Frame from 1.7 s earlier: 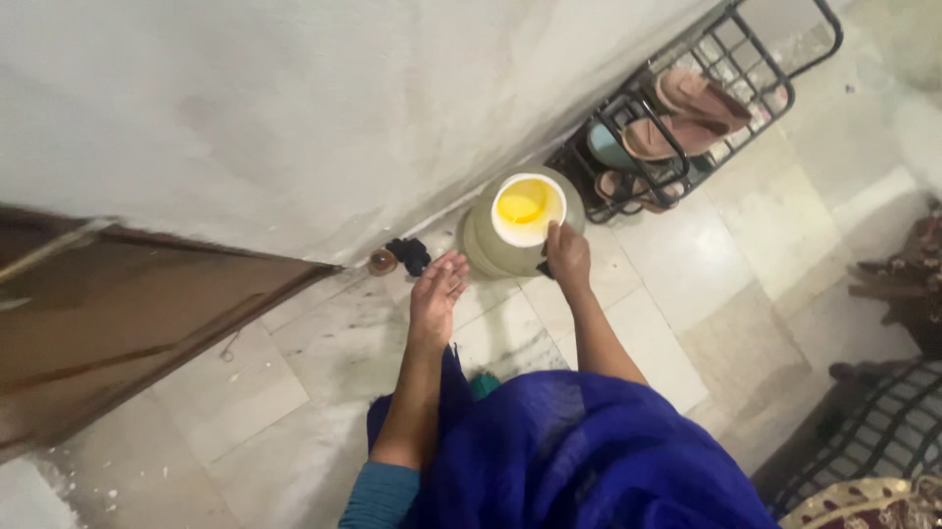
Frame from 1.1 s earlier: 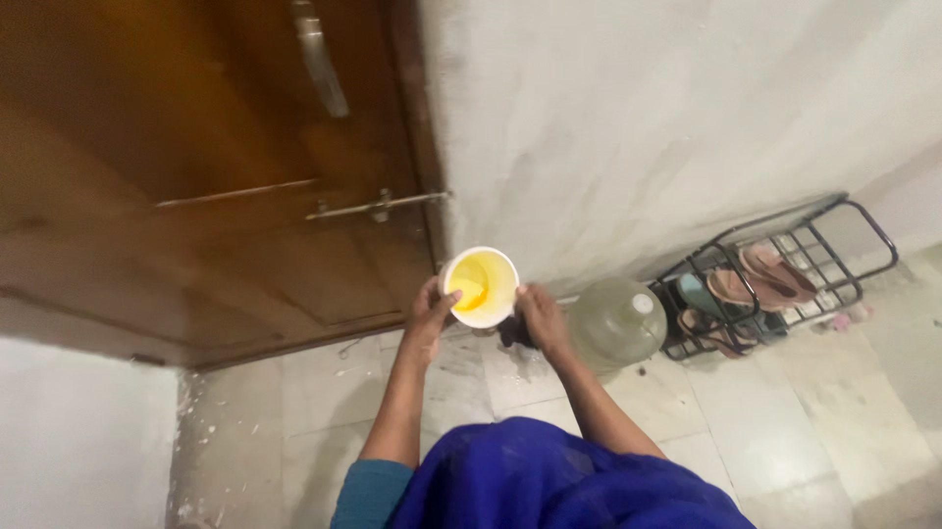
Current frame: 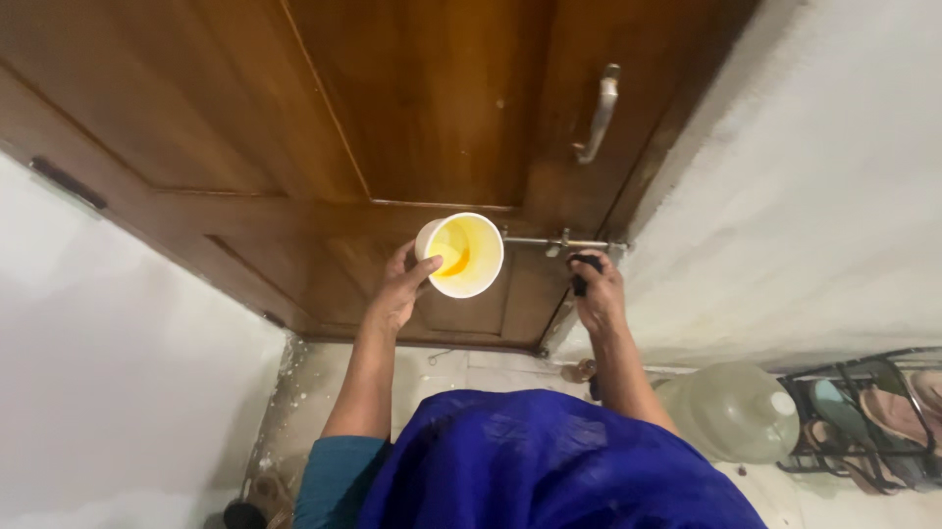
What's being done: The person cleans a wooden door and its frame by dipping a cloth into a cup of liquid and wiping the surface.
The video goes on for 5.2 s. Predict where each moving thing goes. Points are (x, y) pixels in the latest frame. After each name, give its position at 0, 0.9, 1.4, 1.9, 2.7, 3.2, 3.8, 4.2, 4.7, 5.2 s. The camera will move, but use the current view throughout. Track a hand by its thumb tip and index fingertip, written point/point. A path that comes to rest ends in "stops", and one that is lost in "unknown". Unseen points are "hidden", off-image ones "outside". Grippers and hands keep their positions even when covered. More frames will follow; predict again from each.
white cup of yellow liquid: (461, 254) (407, 259) (385, 281) (394, 256) (402, 260) (382, 245) (339, 250) (328, 243) (334, 245) (326, 248)
small black cloth: (584, 272) (479, 287) (402, 292) (396, 274) (433, 281) (466, 261) (465, 241) (470, 233) (446, 232) (457, 249)
left hand: (437, 261)/(429, 239) (389, 264)/(385, 240) (377, 284)/(382, 270) (387, 266)/(384, 246) (383, 259)/(390, 257) (350, 248)/(370, 251) (309, 258)/(326, 257) (297, 253)/(313, 252) (304, 254)/(320, 253) (298, 257)/(312, 256)
right hand: (574, 262)/(581, 251) (477, 289)/(484, 278) (403, 301)/(400, 282) (395, 279)/(395, 272) (435, 283)/(444, 270) (464, 263)/(481, 256) (459, 244)/(470, 239) (464, 235)/(475, 231) (439, 238)/(448, 232) (456, 249)/(469, 247)

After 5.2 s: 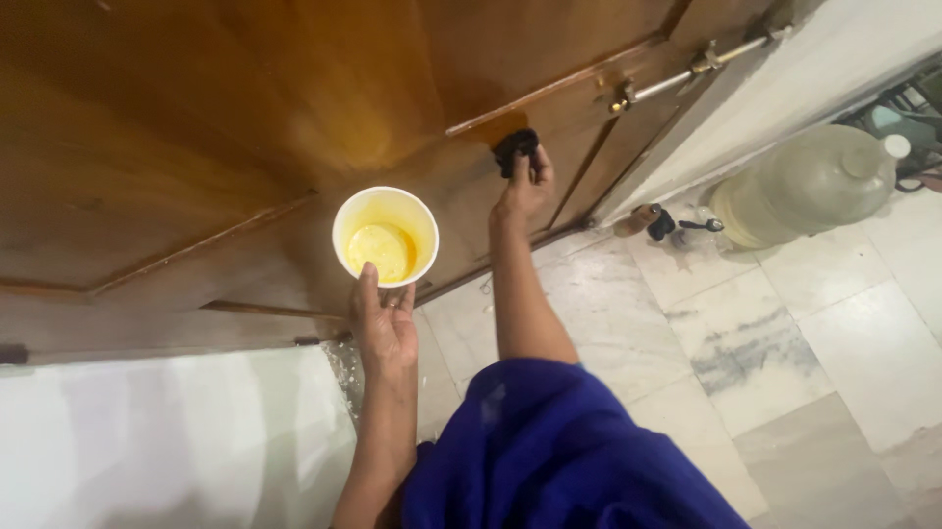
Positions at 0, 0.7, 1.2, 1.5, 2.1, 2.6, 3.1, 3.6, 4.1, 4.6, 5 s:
white cup of yellow liquid: (386, 237) (289, 278) (293, 294) (308, 292) (291, 299) (188, 392) (141, 405) (231, 343) (341, 280) (391, 231) (450, 202)
small black cloth: (517, 151) (385, 198) (390, 212) (468, 180) (462, 178) (234, 263) (197, 257) (428, 203) (389, 203) (609, 117) (574, 149)
left hand: (366, 270)/(368, 257) (278, 318)/(283, 307) (279, 329)/(286, 316) (292, 326)/(299, 313) (274, 335)/(280, 325) (176, 434)/(187, 415) (127, 451)/(138, 426) (213, 381)/(222, 362) (324, 314)/(324, 299) (372, 260)/(364, 253) (434, 227)/(428, 219)
right hand: (518, 153)/(530, 142) (399, 210)/(392, 194) (409, 218)/(403, 205) (470, 183)/(476, 170) (468, 185)/(467, 166) (251, 268)/(221, 263) (226, 266)/(194, 256) (424, 207)/(425, 193) (409, 204)/(402, 188) (607, 134)/(616, 122) (575, 155)/(586, 143)

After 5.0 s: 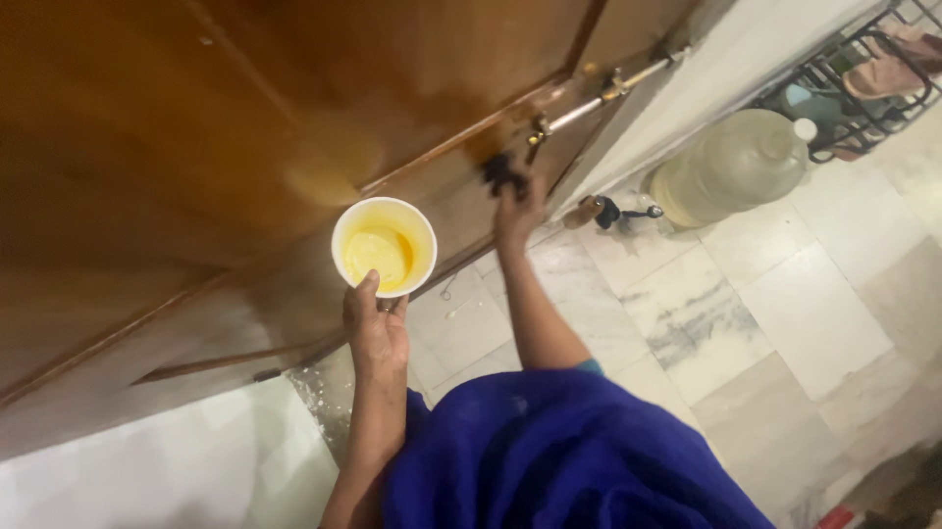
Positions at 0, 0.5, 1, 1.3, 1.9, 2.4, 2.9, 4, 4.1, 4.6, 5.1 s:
white cup of yellow liquid: (384, 247) (380, 255) (334, 268) (261, 287) (186, 279) (178, 268) (132, 291) (188, 264) (186, 252) (262, 212) (293, 182)
small black cloth: (503, 173) (474, 181) (487, 76) (347, 113) (232, 179) outside hidden (238, 95) outside (317, 91) outside
left hand: (370, 276)/(364, 265) (370, 285)/(363, 270) (306, 303)/(311, 287) (222, 333)/(243, 309) (131, 336)/(173, 303) (128, 327)/(162, 291) (70, 355)/(123, 313) (117, 310)/(164, 280) (116, 304)/(165, 271) (189, 257)/(221, 224) (229, 221)/(260, 205)
right hand: (505, 179)/(514, 167) (472, 186)/(484, 174) (487, 92)/(505, 59) (362, 145)/(343, 128) (304, 227)/(239, 214) (105, 56)/outside unknown

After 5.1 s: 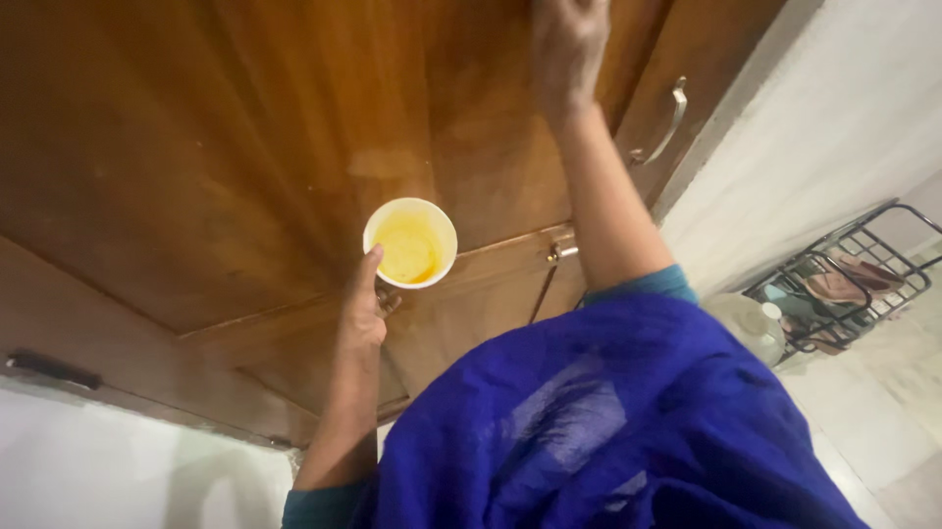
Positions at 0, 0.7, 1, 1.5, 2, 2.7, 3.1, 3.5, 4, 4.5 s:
white cup of yellow liquid: (411, 242) (453, 225) (455, 230) (446, 232) (443, 240) (496, 252) (550, 259) (548, 263) (529, 377) (602, 515)
small black cloth: (489, 138) (566, 40) (537, 204) (591, 87) (591, 192) (591, 277) (580, 272) (595, 209) (631, 177) (680, 344)
brown wooden panelled door: (346, 191) (346, 191) (346, 191) (346, 191) (346, 191) (346, 191) (346, 191) (346, 191) (386, 254) (469, 322)
left hand: (375, 251)/(384, 254) (421, 235)/(423, 238) (427, 238)/(425, 239) (417, 239)/(418, 241) (411, 244)/(413, 247) (467, 254)/(467, 259) (534, 270)/(523, 263) (536, 283)/(515, 276) (522, 415)/(498, 395) outside

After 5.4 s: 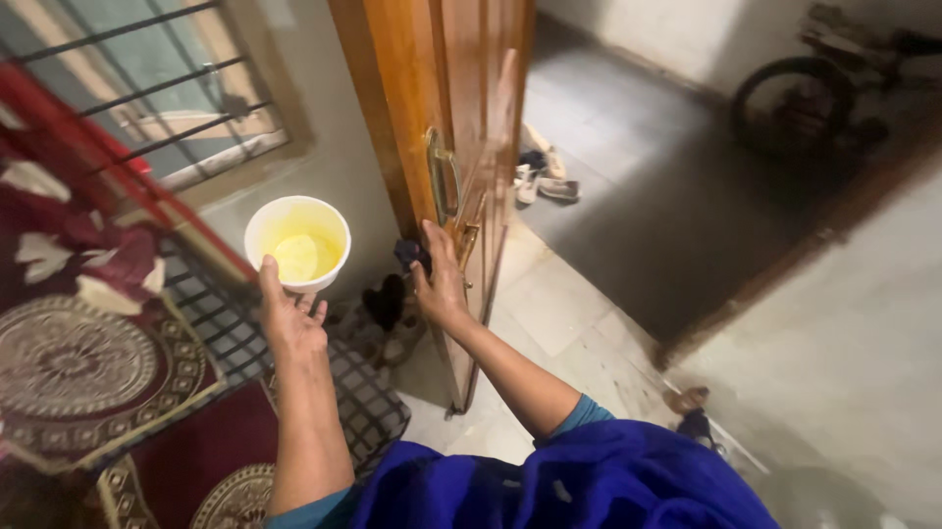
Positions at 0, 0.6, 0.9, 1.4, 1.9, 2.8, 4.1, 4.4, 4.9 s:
white cup of yellow liquid: (297, 244) (296, 232) (334, 200) (394, 133) (428, 125) (427, 102) (454, 33) (445, 49) (463, 8)
small black cloth: (411, 254) (382, 207) (414, 183) (438, 98) (423, 145) (464, 55) outside outside outside
brown wooden panelled door: (456, 162) outside stops
left hand: (266, 259)/(281, 264) (257, 244)/(261, 245) (310, 204)/(314, 197) (375, 134)/(360, 125) (416, 115)/(397, 116) (396, 81)/(396, 98) (425, 3)/(432, 20) (412, 25)/(424, 43) outside/(435, 3)
right hand: (419, 261)/(430, 218) (385, 217)/(383, 194) (415, 192)/(419, 168) (444, 107)/(446, 86) (425, 135)/(426, 135) (477, 60)/(473, 43) outside outside outside

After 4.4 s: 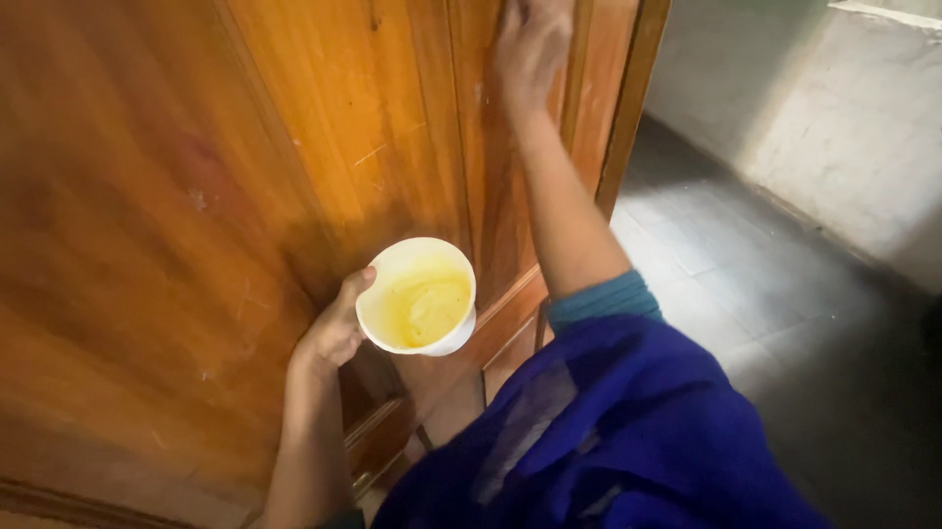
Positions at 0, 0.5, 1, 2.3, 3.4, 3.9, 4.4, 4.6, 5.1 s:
white cup of yellow liquid: (418, 295) (447, 257) (450, 239) (435, 336) (477, 293) (513, 270) (536, 227) (536, 225) (547, 209)
small black cloth: (471, 49) (474, 36) hidden (535, 149) (531, 165) (566, 112) (561, 125) stops
left hand: (365, 272)/(397, 277) (393, 233)/(415, 237) (398, 191)/(428, 206) (392, 304)/(414, 306) (430, 272)/(452, 282) (470, 243)/(496, 256) (492, 204)/(510, 215) (493, 200)/(512, 212) (510, 186)/(521, 200)
right hand: outside/(525, 2) (491, 46)/(495, 22) (509, 16)/outside (542, 160)/(541, 139) (533, 194)/(534, 179) (567, 120)/(571, 97) (557, 197)/(558, 179) (565, 148)/(560, 129) (568, 145)/(569, 115)

